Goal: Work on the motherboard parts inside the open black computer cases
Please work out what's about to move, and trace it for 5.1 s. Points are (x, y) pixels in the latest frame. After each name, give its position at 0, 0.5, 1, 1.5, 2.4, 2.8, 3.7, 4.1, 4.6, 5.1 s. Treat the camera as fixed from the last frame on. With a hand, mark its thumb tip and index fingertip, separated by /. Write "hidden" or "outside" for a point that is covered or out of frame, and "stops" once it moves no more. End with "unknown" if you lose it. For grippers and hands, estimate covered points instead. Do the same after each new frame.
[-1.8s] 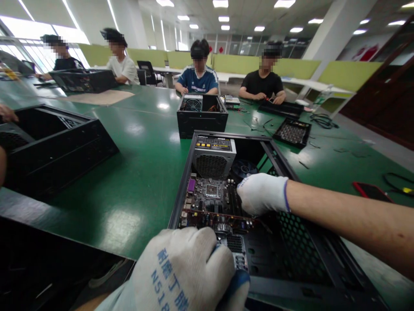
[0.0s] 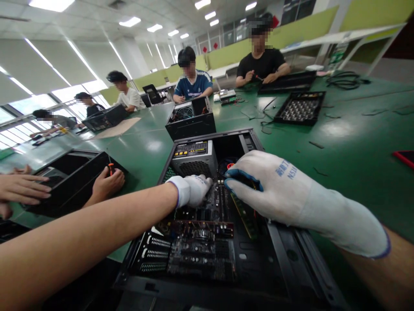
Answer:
left hand: (201, 202)/(206, 189) (200, 199)/(204, 191) (202, 196)/(205, 190) (202, 198)/(205, 191) (203, 195)/(205, 188) (203, 190)/(206, 185) (201, 198)/(205, 189) stops

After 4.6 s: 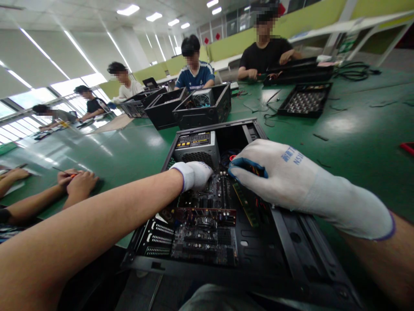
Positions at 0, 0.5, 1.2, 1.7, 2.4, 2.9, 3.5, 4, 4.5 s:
black computer case with red-label fan: (223, 209) (222, 208) (222, 208) (222, 208) (193, 200) (153, 192) (113, 180) (70, 173) (70, 173)
black computer case with green motherboard: (202, 107) (202, 107) (202, 107) (202, 107) (202, 107) (202, 107) (202, 107) (199, 113) (200, 123)
left hand: (204, 189)/(206, 181) (205, 189)/(209, 180) (205, 187)/(208, 179) (203, 195)/(209, 185) (209, 177)/(204, 175) (60, 186)/(73, 188) (222, 203)/(222, 201) (222, 206)/(216, 202) (216, 198)/(210, 199)
right hand: (232, 170)/(235, 173) (232, 170)/(236, 173) (230, 170)/(235, 171) (231, 171)/(235, 170) (276, 172)/(285, 144) (219, 164)/(224, 143) (146, 155)/(155, 146) (199, 120)/(201, 111) (196, 123)/(207, 122)

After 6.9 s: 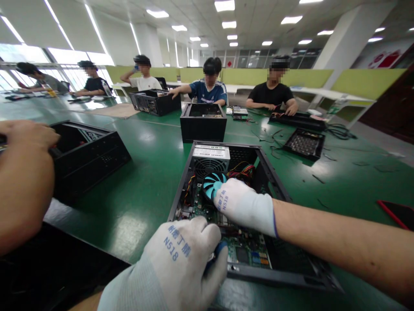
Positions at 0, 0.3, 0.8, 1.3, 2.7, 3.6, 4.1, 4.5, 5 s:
black computer case with green motherboard: (236, 216) (233, 214) (235, 214) (238, 216) (251, 216) (263, 213) stops
teal CPU cooler fan: hidden (231, 185) (241, 169) (241, 171) (239, 174) stops
left hand: (219, 245)/(212, 254) (221, 245)/(213, 254) (220, 244)/(213, 253) (219, 245)/(213, 255) (220, 198)/(220, 190) (217, 200)/(219, 191) (220, 201)/(221, 192) (218, 201)/(220, 192) (217, 204)/(218, 192)

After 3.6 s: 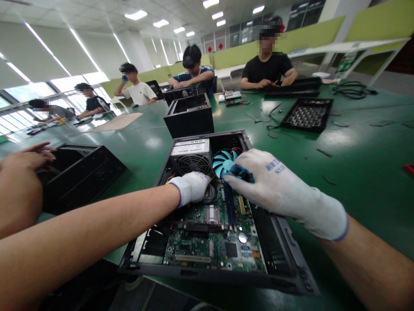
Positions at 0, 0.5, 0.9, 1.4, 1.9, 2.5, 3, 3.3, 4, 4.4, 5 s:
black computer case with green motherboard: (213, 212) (214, 213) (213, 214) (214, 215) (208, 218) (209, 219) (210, 217) (210, 217) (186, 224) (159, 212) (80, 197)
left hand: (205, 196)/(209, 185) (209, 196)/(211, 187) (206, 197)/(209, 186) (206, 200)/(208, 187) (206, 199)/(209, 186) (205, 198)/(210, 186) (207, 197)/(210, 185) (206, 200)/(211, 186) (211, 194)/(211, 189) (156, 261)/(163, 247) (208, 205)/(210, 197)
right hand: (224, 178)/(234, 176) (224, 177)/(234, 176) (224, 177)/(236, 177) (225, 176)/(237, 178) (224, 176)/(236, 179) (224, 175)/(237, 179) (225, 176)/(238, 180) (224, 175)/(237, 179) (257, 191)/(258, 160) (237, 191)/(244, 161) (127, 174)/(146, 156)

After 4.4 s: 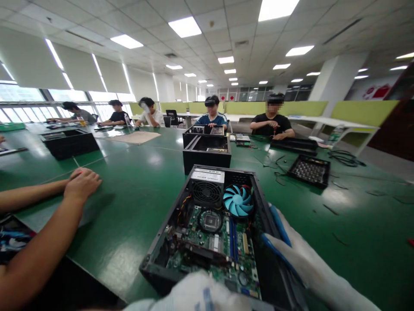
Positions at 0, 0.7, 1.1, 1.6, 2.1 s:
black computer case with green motherboard: (217, 233) (116, 204) (86, 185) stops
black computer case with dark blue fan: (208, 154) (208, 154) (206, 156) (208, 161) (217, 182)
left hand: (211, 282)/(205, 272) (232, 239)/(232, 230) (235, 245)/(228, 247) (231, 238)/(224, 241) (230, 238)/(226, 240)
right hand: (264, 229)/(265, 201) (160, 190)/(172, 176) (210, 165)/(215, 154) (216, 166)/(219, 160) (230, 194)/(237, 192)

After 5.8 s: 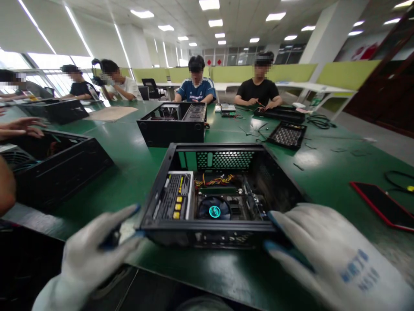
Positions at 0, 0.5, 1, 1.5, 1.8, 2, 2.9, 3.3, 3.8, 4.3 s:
black computer case with dark blue fan: (220, 197) (225, 204) (220, 192) (218, 196) (215, 196) (216, 198) (216, 198) (222, 199) stops
dark blue CPU cooler fan: (214, 211) (214, 211) (214, 211) (214, 211) (214, 211) (216, 200) (220, 174) (229, 171) (236, 171) (237, 172)
left hand: (136, 224)/(134, 204) (143, 186)/(142, 185) (159, 160)/(161, 166) (169, 153)/(172, 157) (167, 149)/(169, 152) (180, 152)/(182, 152) (204, 179)/(203, 175) (196, 194)/(202, 187) (195, 192)/(199, 184) (196, 190)/(197, 184)
right hand: (273, 247)/(271, 218) (270, 279)/(265, 259) (231, 273)/(227, 224) (200, 243)/(216, 229) (202, 198)/(206, 186) unknown

